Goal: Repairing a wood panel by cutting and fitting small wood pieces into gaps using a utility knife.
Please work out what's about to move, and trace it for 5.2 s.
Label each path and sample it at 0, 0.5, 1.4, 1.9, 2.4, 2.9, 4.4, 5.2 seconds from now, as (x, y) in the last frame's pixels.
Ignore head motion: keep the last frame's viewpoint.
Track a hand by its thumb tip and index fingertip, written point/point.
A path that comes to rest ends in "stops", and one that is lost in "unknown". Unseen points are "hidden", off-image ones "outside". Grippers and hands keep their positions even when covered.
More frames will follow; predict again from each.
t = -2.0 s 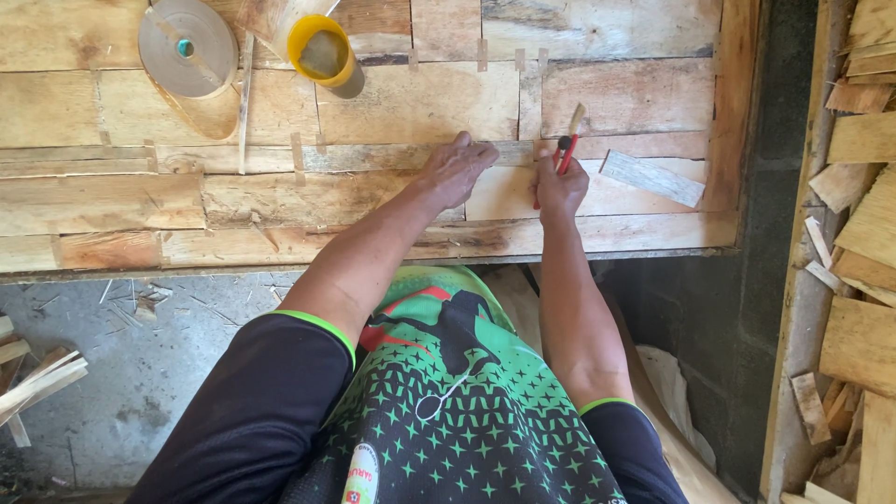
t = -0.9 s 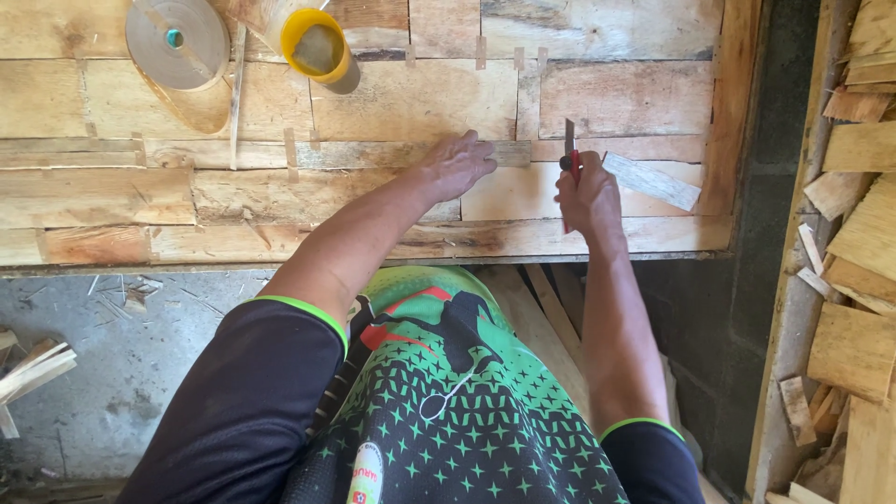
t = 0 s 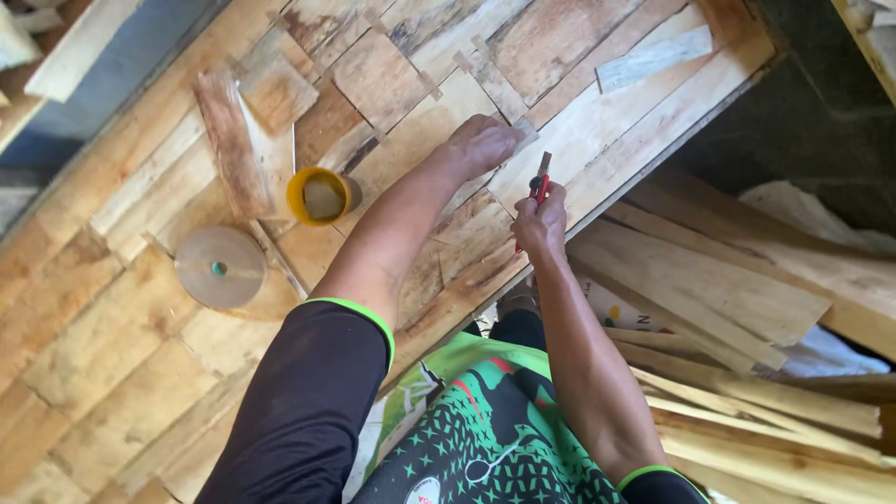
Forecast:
red utility knife: (538, 193) (526, 194) (509, 182) (512, 182) (514, 180) (519, 181) (497, 195) (488, 199)
left hand: (510, 150)/(518, 149) (513, 150)/(515, 157) (530, 154)/(523, 160) (529, 152)/(527, 155) (527, 153)/(535, 146) (522, 150)/(535, 145) (521, 144)/(529, 143) (524, 138)/(532, 127)
right hand: (528, 198)/(542, 184) (535, 192)/(518, 191) (524, 171)/(510, 174) (525, 172)/(512, 173) (528, 172)/(515, 174) (531, 171)/(514, 177) (505, 190)/(492, 195) (490, 197)/(483, 200)

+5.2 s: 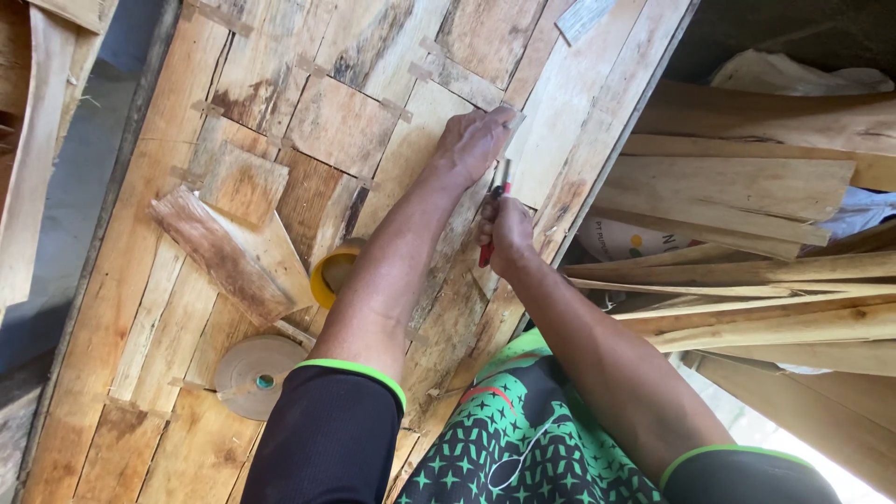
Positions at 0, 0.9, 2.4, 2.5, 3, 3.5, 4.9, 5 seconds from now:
red utility knife: (496, 207) (537, 107) (519, 151) (522, 147) (508, 154) (507, 160) (596, 187) (600, 187)
left hand: (506, 132)/(509, 116) (504, 129)/(512, 127) (505, 133)/(509, 115) (503, 131)/(509, 114) (501, 133)/(511, 120) (490, 132)/(509, 126) (486, 143)/(510, 118) (484, 151)/(503, 127)
right hand: (496, 204)/(491, 210) (513, 123)/(524, 119) (524, 142)/(510, 155) (528, 141)/(514, 153) (514, 140)/(503, 155) (504, 145)/(498, 166) (581, 177)/(585, 177) (577, 182)/(588, 178)

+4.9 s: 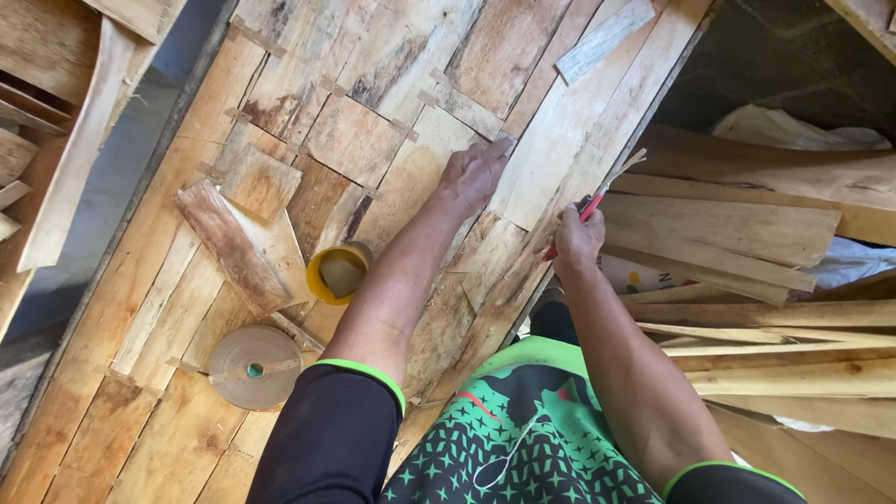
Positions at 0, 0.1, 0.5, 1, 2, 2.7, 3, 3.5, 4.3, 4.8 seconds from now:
red utility knife: (582, 216) (587, 216) (578, 196) (578, 193) (588, 177) (570, 254) (572, 243) (525, 225) (528, 216) (601, 81)
long grey veneer offcut: (605, 39) (605, 39) (605, 39) (605, 39) (605, 39) (605, 39) (605, 39) (605, 39) (605, 39) (618, 71)
small grey veneer patch: (501, 144) (498, 147) (489, 141) (484, 159) (484, 168) (502, 180) stops
thin wood sliver: (626, 164) (632, 166) (577, 161) (556, 143) (568, 121) (526, 250) (450, 289) (416, 315) stops
left hand: (483, 166)/(507, 146) (481, 174)/(500, 153) (504, 201)/(501, 159) (508, 208)/(505, 158) (495, 203)/(503, 173) (518, 249)/(514, 243) (444, 305)/(439, 295) (522, 289)/(504, 261) (529, 289)/(515, 253) (494, 301)/(487, 282)
right hand: (570, 205)/(573, 206) (566, 210)/(577, 207) (562, 199)/(560, 192) (578, 207)/(573, 179) (576, 190)/(570, 174) (589, 257)/(568, 246) (579, 247)/(572, 236) (536, 240)/(511, 214) (535, 237)/(516, 206) (621, 92)/(605, 73)

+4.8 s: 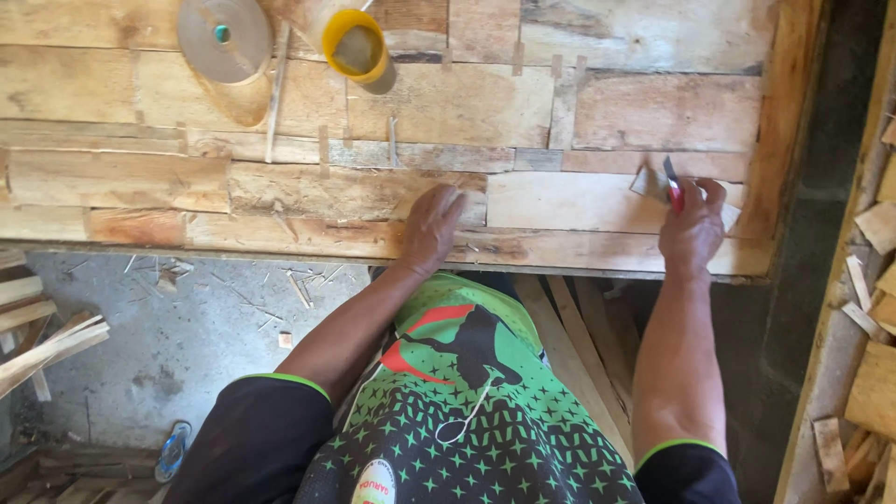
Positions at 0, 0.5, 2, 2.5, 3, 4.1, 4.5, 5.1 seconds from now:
red utility knife: (673, 188) (688, 190) hidden outside (559, 203) (221, 76) (233, 76) (283, 108)
thin wood sliver: (392, 140) (391, 139) (386, 255) (351, 300) hidden hidden hidden hidden
strip of brown paper tape: hidden hidden hidden hidden hidden (292, 84) (282, 88) (264, 119)
left hand: (448, 213)/(462, 196) (400, 158)/(388, 150) (388, 265)/(381, 263) (354, 297)/(350, 300) (305, 169)/(304, 167) (297, 94)/(290, 69) (287, 98)/(282, 68) (254, 99)/(240, 80)
right hand: (672, 208)/(682, 186) (685, 199)/(700, 194) unknown

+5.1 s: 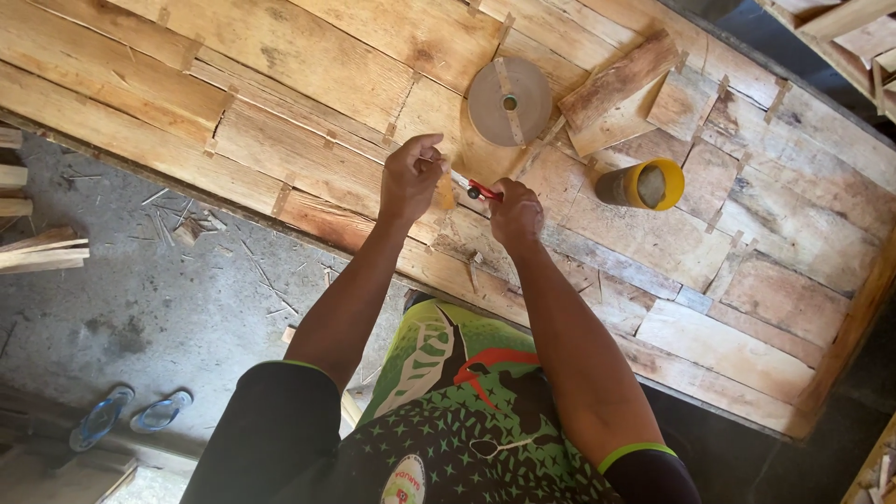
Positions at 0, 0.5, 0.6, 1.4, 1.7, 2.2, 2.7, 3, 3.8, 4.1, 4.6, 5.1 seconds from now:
red utility knife: (477, 189) (481, 210) (481, 213) (488, 256) stops
strip of brown paper tape: (445, 182) (482, 226) (487, 228) (573, 301) (580, 287) (612, 212) (605, 212) (625, 222) (599, 212) (621, 241) (622, 230) (599, 221)
left hand: (449, 164)/(444, 141) (478, 195)/(473, 187) (479, 197)/(471, 189) (578, 286)/(583, 283) (604, 267)/(597, 267) (604, 180)/(586, 181) (615, 221)/(567, 206) (609, 218)/(556, 200) (610, 220)/(563, 206) (609, 219)/(558, 210) (604, 204)/(590, 185) (597, 214)/(579, 192)
right hand: (488, 196)/(493, 191) (480, 212)/(477, 209) (484, 220)/(481, 217) (586, 311)/(574, 302) (589, 291)/(583, 290) (627, 230)/(642, 227) (622, 232)/(646, 226) (646, 246)/(668, 236) (619, 237)/(646, 229) (656, 258)/(682, 247) (649, 244)/(670, 230) (602, 271)/(617, 225)

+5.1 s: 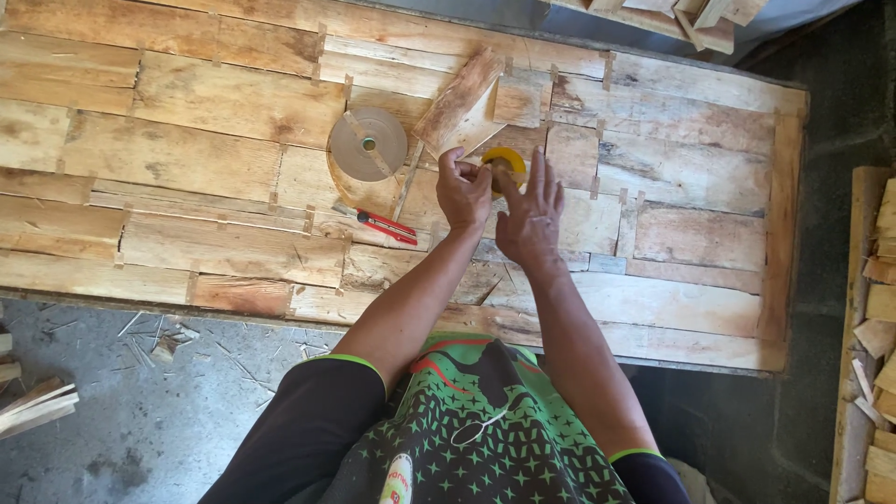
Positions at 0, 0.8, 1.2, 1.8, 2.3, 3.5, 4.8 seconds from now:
red utility knife: (381, 224) (381, 224) (381, 224) (381, 224) (381, 224) (430, 223) (595, 272)
strip of brown paper tape: (490, 169) (496, 169) (490, 172) (488, 173) (465, 171) (348, 266) (543, 328)
left hand: (488, 165)/(465, 151) (469, 152)/(456, 145) (474, 164)/(455, 159) (469, 165)/(451, 162) (449, 165)/(431, 158) (348, 257)/(329, 242) (553, 300)/(553, 307)
right hand: (509, 214)/(503, 166) (510, 207)/(546, 159) (499, 213)/(494, 169) (507, 210)/(496, 171) (521, 203)/(518, 162) (425, 252)/(434, 243) (573, 289)/(580, 282)

